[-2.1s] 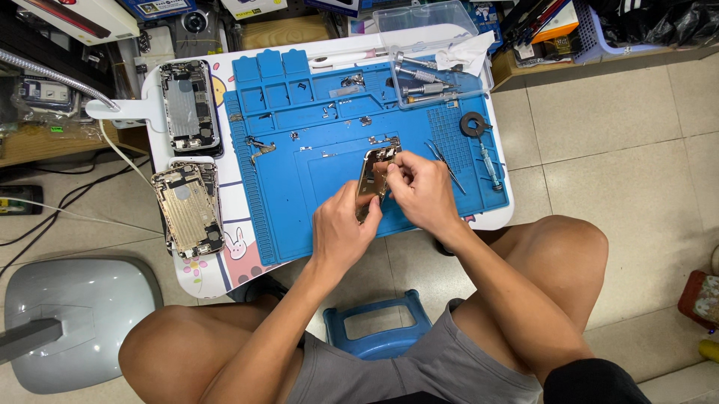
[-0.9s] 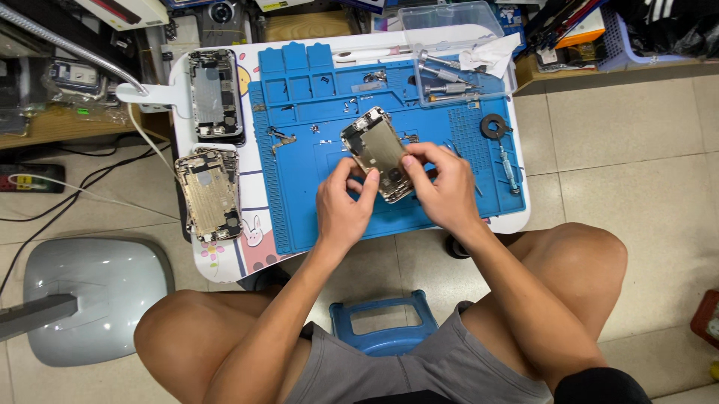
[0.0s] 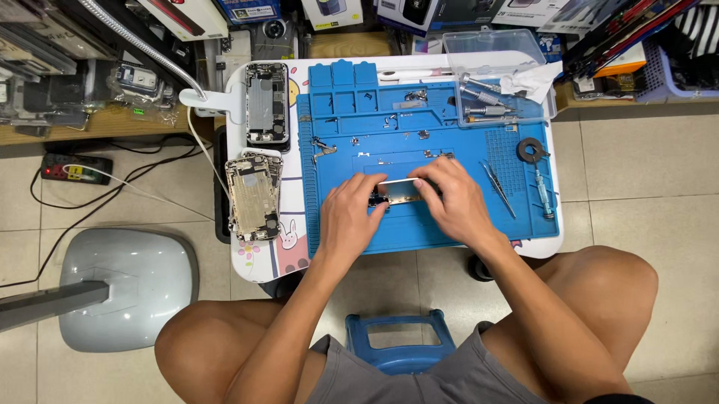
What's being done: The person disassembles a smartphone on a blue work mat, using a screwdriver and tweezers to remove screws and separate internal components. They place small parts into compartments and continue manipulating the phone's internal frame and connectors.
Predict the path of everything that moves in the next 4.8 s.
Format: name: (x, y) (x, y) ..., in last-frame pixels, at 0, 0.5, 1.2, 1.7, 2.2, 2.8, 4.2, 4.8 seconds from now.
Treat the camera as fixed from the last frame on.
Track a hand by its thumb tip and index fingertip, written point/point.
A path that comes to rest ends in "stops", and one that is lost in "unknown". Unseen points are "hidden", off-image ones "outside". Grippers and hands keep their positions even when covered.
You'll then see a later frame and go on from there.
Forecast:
gold phone housing: (399, 192) (409, 189) (411, 190) (411, 184) (407, 189) (407, 188) (374, 154) (403, 157)
metal tweezers: (499, 189) (497, 186) (495, 182) (444, 136) (416, 112) (414, 114) (439, 203) (431, 202)
left hand: (384, 205)/(385, 177) (382, 201)/(386, 178) (376, 202)/(386, 176) (377, 210)/(385, 168) (375, 213)/(380, 176) (378, 212)/(381, 170) (379, 187)/(362, 166) (404, 190)/(393, 166)
right hand: (417, 181)/(410, 178) (471, 167)/(471, 161) (498, 195)/(500, 193) (458, 140)/(453, 135) (438, 116)/(435, 107) (431, 113)/(428, 105) (450, 202)/(449, 199) (442, 202)/(438, 200)

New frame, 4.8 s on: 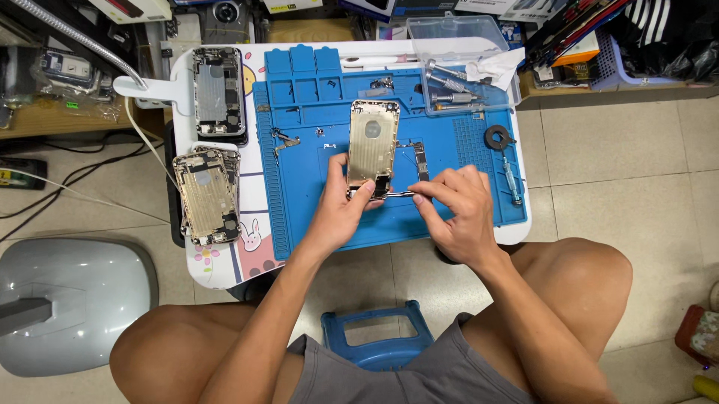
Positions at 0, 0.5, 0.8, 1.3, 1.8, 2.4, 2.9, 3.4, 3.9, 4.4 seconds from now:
gold phone housing: (372, 148) (376, 153) (376, 153) (373, 151) (373, 153) (374, 153) (369, 156) (373, 158) (368, 159) (373, 187)
metal tweezers: (403, 194) (402, 197) (404, 199) (407, 195) (402, 199) (401, 201) (396, 203) (423, 184) (442, 168) (433, 166)
left hand: (374, 183)/(362, 158) (374, 185)/(366, 158) (379, 196)/(365, 161) (379, 200)/(364, 160) (378, 202)/(363, 159) (379, 202)/(364, 159) (375, 205)/(355, 160) (384, 201)/(358, 162) (358, 190)/(352, 163) (340, 200)/(357, 185)
right hand: (415, 194)/(410, 192) (413, 196)/(411, 196) (415, 197)/(413, 197) (422, 193)/(414, 191) (414, 198)/(411, 197) (414, 198)/(410, 199) (408, 198)/(405, 202) (437, 187)/(428, 182) (454, 170)/(445, 165) (447, 160)/(440, 160)

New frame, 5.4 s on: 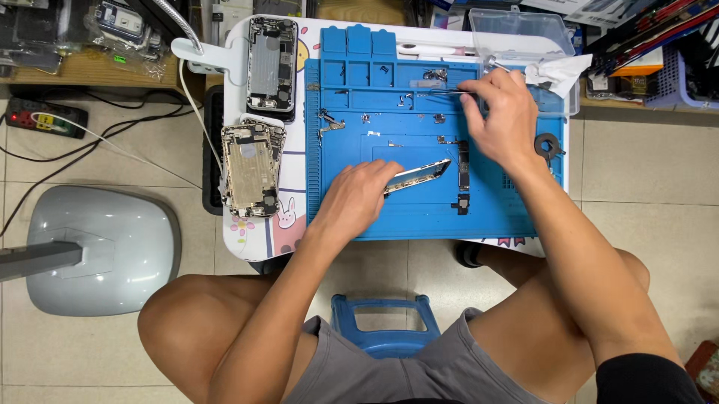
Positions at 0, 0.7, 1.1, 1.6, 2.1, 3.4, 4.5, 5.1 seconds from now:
metal tweezers: (449, 91) (453, 120) (433, 188) (416, 195) (411, 197) (422, 193) stops
left hand: (370, 190)/(397, 175) (399, 184)/(403, 170) (381, 193)/(401, 171) (379, 193)/(399, 174) (378, 193)/(399, 174) (385, 193)/(397, 176) stops
right hand: (465, 93)/(462, 85) (469, 122)/(461, 119) (448, 190)/(443, 190) (439, 197)/(428, 195) (433, 200)/(421, 195) (440, 192)/(432, 192) (439, 192)/(431, 190) (440, 190)/(432, 186)

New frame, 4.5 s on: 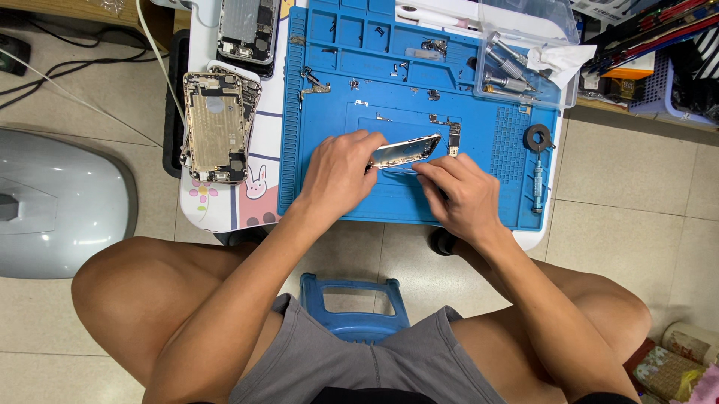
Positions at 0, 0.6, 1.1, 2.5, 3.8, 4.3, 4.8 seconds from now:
metal tweezers: (404, 172) (410, 171) (418, 167) (401, 171) (497, 162) (503, 182) (503, 182)
light blue screwdriver: (538, 186) (538, 186) (538, 186) (538, 186) hidden (558, 178) (544, 177)
left hand: (368, 170)/(381, 151) (372, 168)/(381, 154) (371, 168)/(378, 159) (376, 168)/(386, 156) (376, 173)/(386, 154) (393, 171)/(391, 157) (398, 154)/(390, 161)
right hand: (424, 174)/(416, 171) (425, 171)/(418, 165) (430, 168)/(426, 163) (414, 174)/(408, 178) (504, 172)/(505, 169) (550, 172)/(556, 172) (544, 188)/(547, 187)

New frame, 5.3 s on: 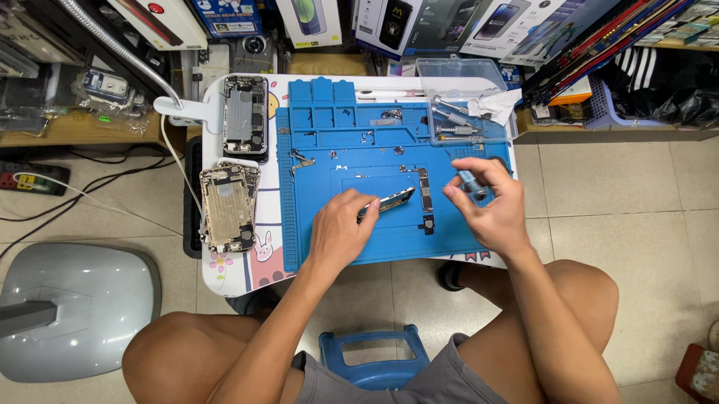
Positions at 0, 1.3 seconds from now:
left hand: (378, 200)/(376, 205) (369, 175)/(374, 176)
right hand: (445, 186)/(452, 163) (424, 200)/(419, 196)

